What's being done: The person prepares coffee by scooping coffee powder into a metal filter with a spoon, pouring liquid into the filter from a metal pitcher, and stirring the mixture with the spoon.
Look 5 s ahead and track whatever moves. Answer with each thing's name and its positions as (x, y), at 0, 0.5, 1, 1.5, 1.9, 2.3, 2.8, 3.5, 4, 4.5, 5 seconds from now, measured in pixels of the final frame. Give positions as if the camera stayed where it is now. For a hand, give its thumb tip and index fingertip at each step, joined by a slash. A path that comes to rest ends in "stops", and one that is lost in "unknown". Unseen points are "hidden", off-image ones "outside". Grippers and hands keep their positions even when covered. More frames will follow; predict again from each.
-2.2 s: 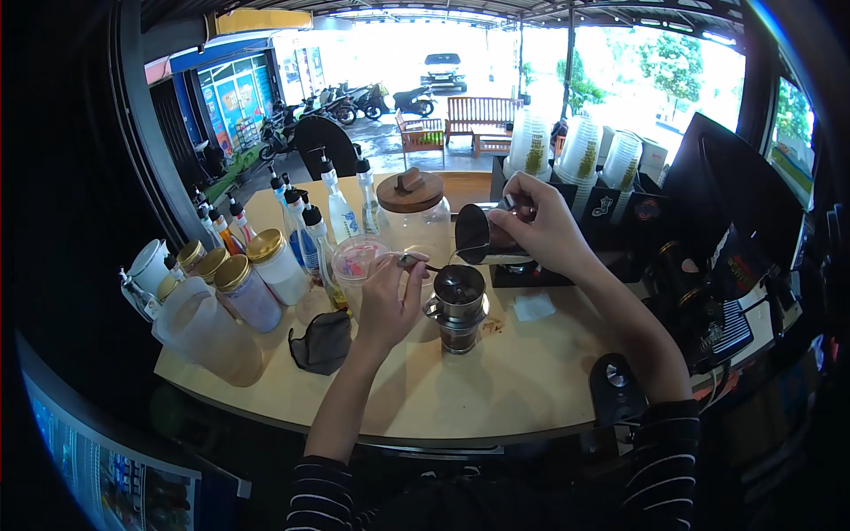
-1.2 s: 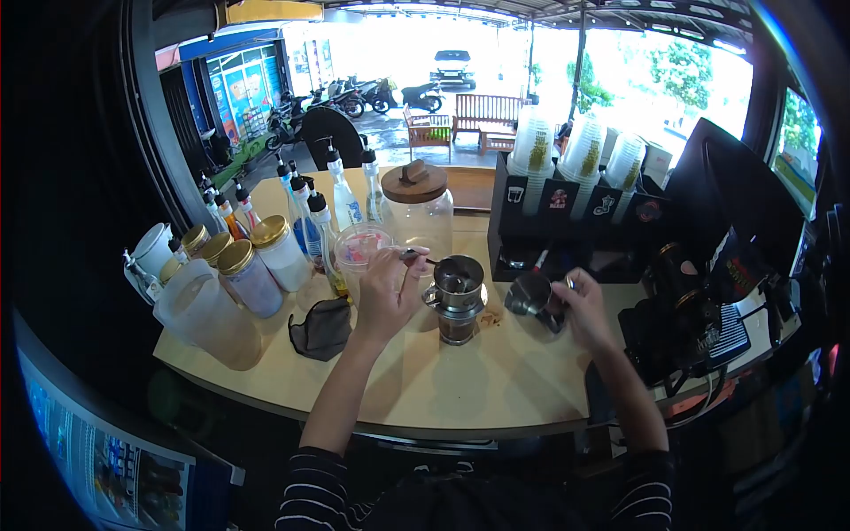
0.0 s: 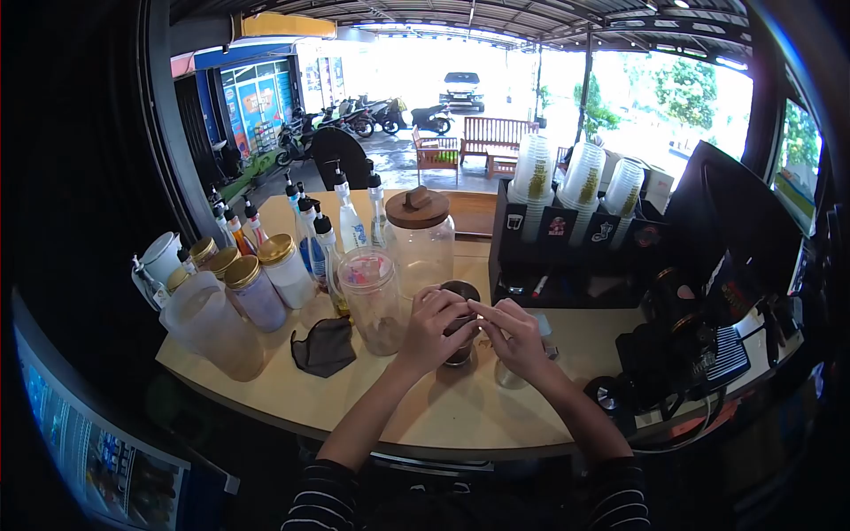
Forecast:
metal spoon: (467, 309) (468, 311) (467, 308) (471, 303) (478, 302) (481, 289) (472, 290) (465, 284) (471, 273) (482, 282) (485, 285)
left hand: (476, 325)/(470, 305) (466, 332)/(444, 293) (467, 333)/(442, 289) (468, 323)/(444, 269) (461, 326)/(449, 268) (456, 329)/(459, 271) (457, 331)/(457, 276) (461, 325)/(451, 268) (474, 316)/(434, 271) (484, 320)/(445, 272) (460, 329)/(462, 273)
right hand: (476, 328)/(471, 300) (474, 328)/(475, 314) (476, 320)/(474, 308) (483, 306)/(482, 301) (494, 300)/(483, 297) (490, 286)/(487, 289) (480, 284)/(476, 292) (471, 285)/(469, 282) (476, 262)/(470, 267) (488, 272)/(485, 278) (493, 280)/(488, 282)

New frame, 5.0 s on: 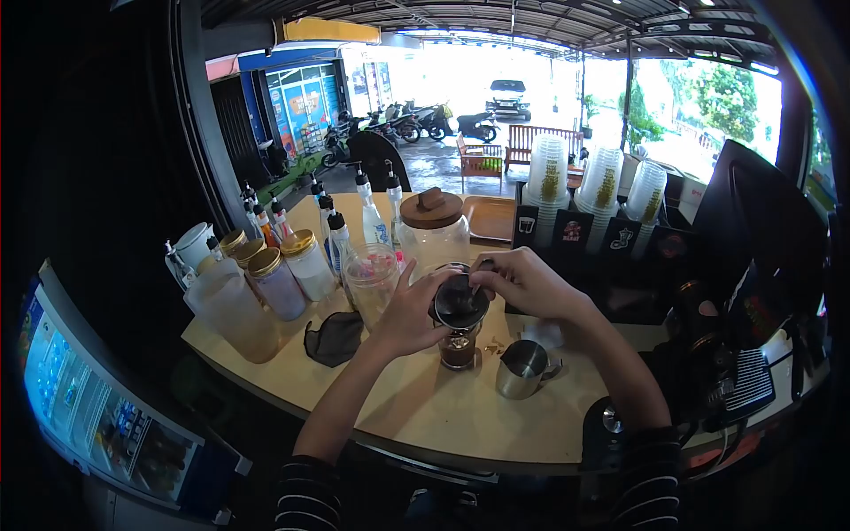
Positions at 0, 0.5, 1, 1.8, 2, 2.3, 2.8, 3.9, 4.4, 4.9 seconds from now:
small steel pitcher: (522, 370) (522, 370) (522, 370) (522, 370) (522, 370) (522, 370) (520, 354) (485, 275) (485, 272) (485, 268)
metal spoon: (475, 284) (535, 279) (493, 365) (477, 378) stops
metal coffee filter: (460, 303) (447, 283) (449, 274) (451, 301) (451, 305) (453, 305) (449, 297) stops
left hand: (452, 329)/(455, 271) (453, 314)/(433, 258) (458, 298)/(436, 251) (461, 327)/(441, 280) (460, 329)/(438, 282) (462, 329)/(438, 285) (455, 326)/(438, 271) stops
right hand: (478, 279)/(476, 282) (580, 274)/(570, 278) (484, 377)/(487, 364) (475, 412)/(477, 390) (500, 402)/(502, 385) (555, 369)/(557, 365) (550, 351)/(556, 355) (501, 260)/(520, 260) (495, 261)/(513, 256) (494, 256)/(513, 248)

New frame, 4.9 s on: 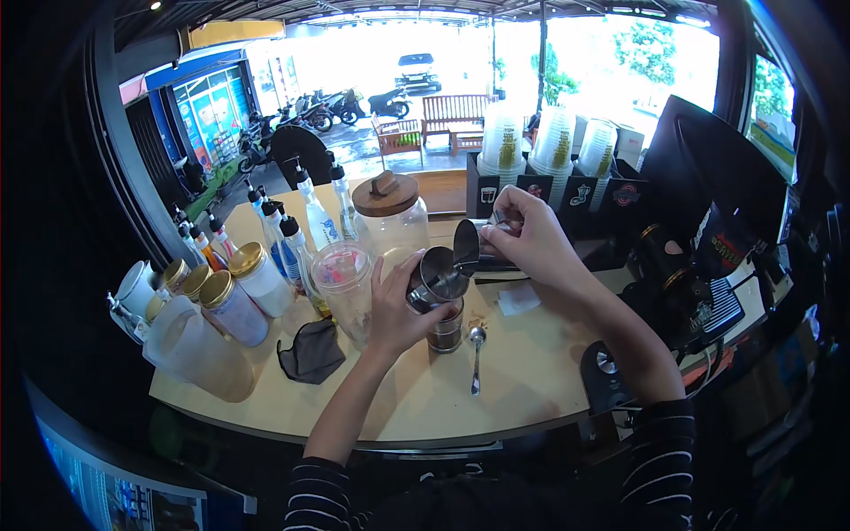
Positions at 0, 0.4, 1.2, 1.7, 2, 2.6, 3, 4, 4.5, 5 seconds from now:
small steel pitcher: (479, 247) (479, 240) (465, 228) (468, 228) (463, 230) (535, 301) (531, 335) (527, 339) (522, 342) (519, 345)
metal coffee filter: (440, 279) (434, 280) (431, 281) (433, 281) (434, 283) (431, 260) (435, 267) (420, 298) stops
clear plastic coffee powder jar: (345, 289) (345, 289) (345, 289) (345, 289) (345, 289) (345, 289) (345, 289) (345, 289) (349, 288) (364, 307)
left hand: (450, 308)/(422, 252) (448, 304)/(418, 256) (447, 305)/(418, 261) (450, 305)/(416, 258) (450, 305)/(418, 258) (447, 284)/(413, 238) (450, 290)/(419, 245) (373, 328)/(320, 289) (369, 331)/(327, 298) (369, 346)/(329, 303)
right hand: (484, 233)/(500, 222) (483, 227)/(499, 216) (464, 209)/(480, 198) (469, 208)/(485, 197) (467, 212)/(484, 202) (559, 283)/(571, 286) (557, 325)/(564, 328) (566, 329)/(563, 327) (570, 330)/(567, 329) (439, 326)/(430, 318)

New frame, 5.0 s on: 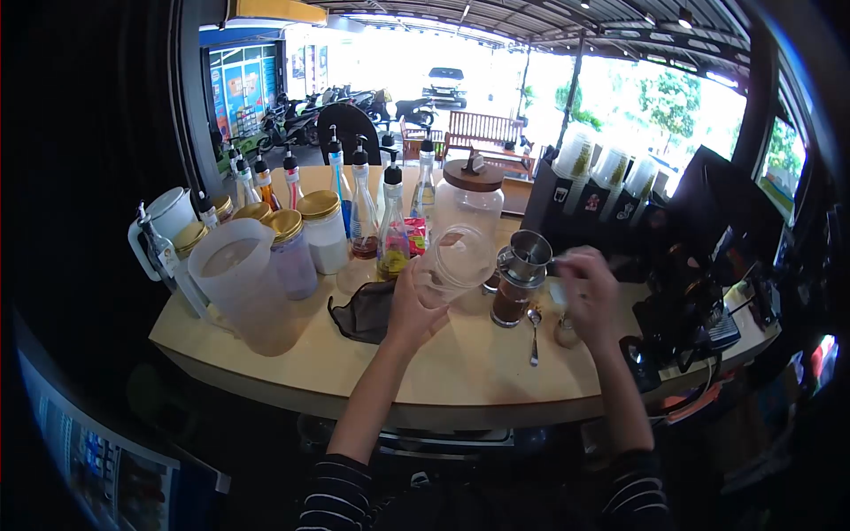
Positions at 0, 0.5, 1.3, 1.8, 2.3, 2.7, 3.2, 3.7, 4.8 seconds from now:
white plastic spoon: hidden hidden hidden (454, 266) (484, 251) (497, 239) (575, 244) stops
right hand: (564, 271)/(562, 261) (455, 295)/(447, 290) (451, 296)/(444, 288) (481, 266)/(465, 267) (492, 258)/(489, 252) (516, 247)/(513, 246) (589, 254)/(589, 246) (586, 257)/(585, 249) (587, 264)/(586, 253)

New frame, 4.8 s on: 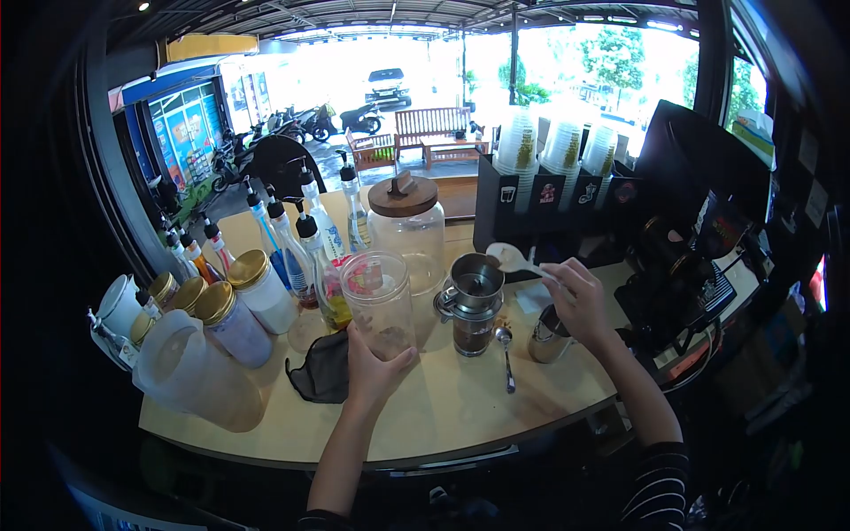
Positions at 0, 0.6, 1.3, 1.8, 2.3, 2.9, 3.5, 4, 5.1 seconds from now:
small steel pitcher: (550, 336) (550, 336) (550, 336) (550, 336) (550, 336) (550, 336) (550, 336) (551, 335) (542, 247)
white plastic spoon: (525, 264) (510, 281) (493, 267) (397, 275) hidden hidden hidden hidden hidden
left hand: (412, 351)/(365, 316) (412, 351)/(366, 315) (415, 350)/(366, 317) (421, 351)/(378, 319) (418, 351)/(368, 315) (399, 336)/(342, 307) (482, 313)/(453, 281) (490, 307)/(442, 262) (478, 322)/(449, 291)
right hand: (547, 281)/(544, 268) (539, 303)/(530, 285) (527, 294)/(517, 273) (433, 283)/(412, 264) (532, 290)/(533, 271) (583, 324)/(579, 328) (578, 329)/(574, 339) (575, 329)/(578, 340) (563, 218)/(578, 225)

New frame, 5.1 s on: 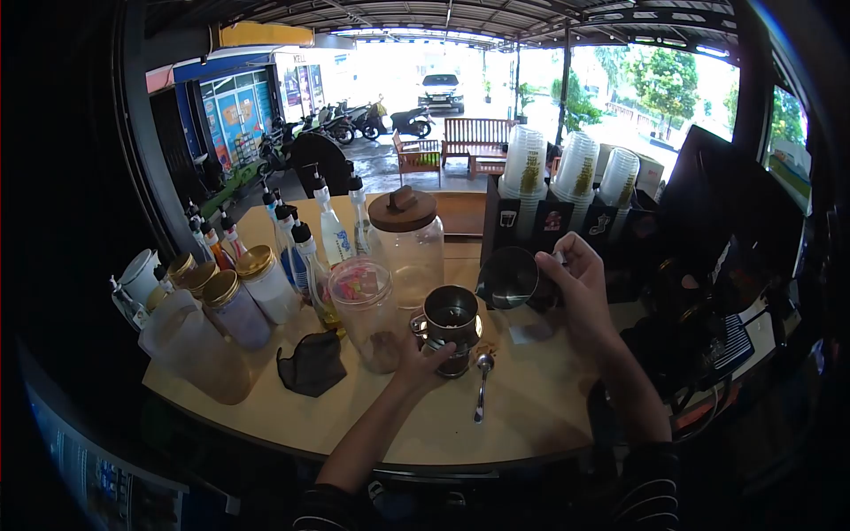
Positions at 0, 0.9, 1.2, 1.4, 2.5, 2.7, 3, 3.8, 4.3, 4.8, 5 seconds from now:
small steel pitcher: (515, 281) (482, 276) (478, 276) (478, 276) (480, 263) (475, 258) (476, 261) (545, 346) stops
metal spoon: (482, 385) (482, 385) (482, 385) (482, 385) (482, 385) (482, 385) (482, 385) (482, 385) (482, 385) (488, 388) (495, 372)
right hand: (538, 254)/(558, 263) (485, 250)/(505, 242) (474, 250)/(503, 243) (478, 252)/(498, 243) (479, 240)/(501, 231) (472, 235)/(495, 225) (476, 236)/(500, 229) (569, 326)/(579, 334) (585, 323)/(589, 324) (497, 399)/(486, 395) (493, 388)/(496, 387)

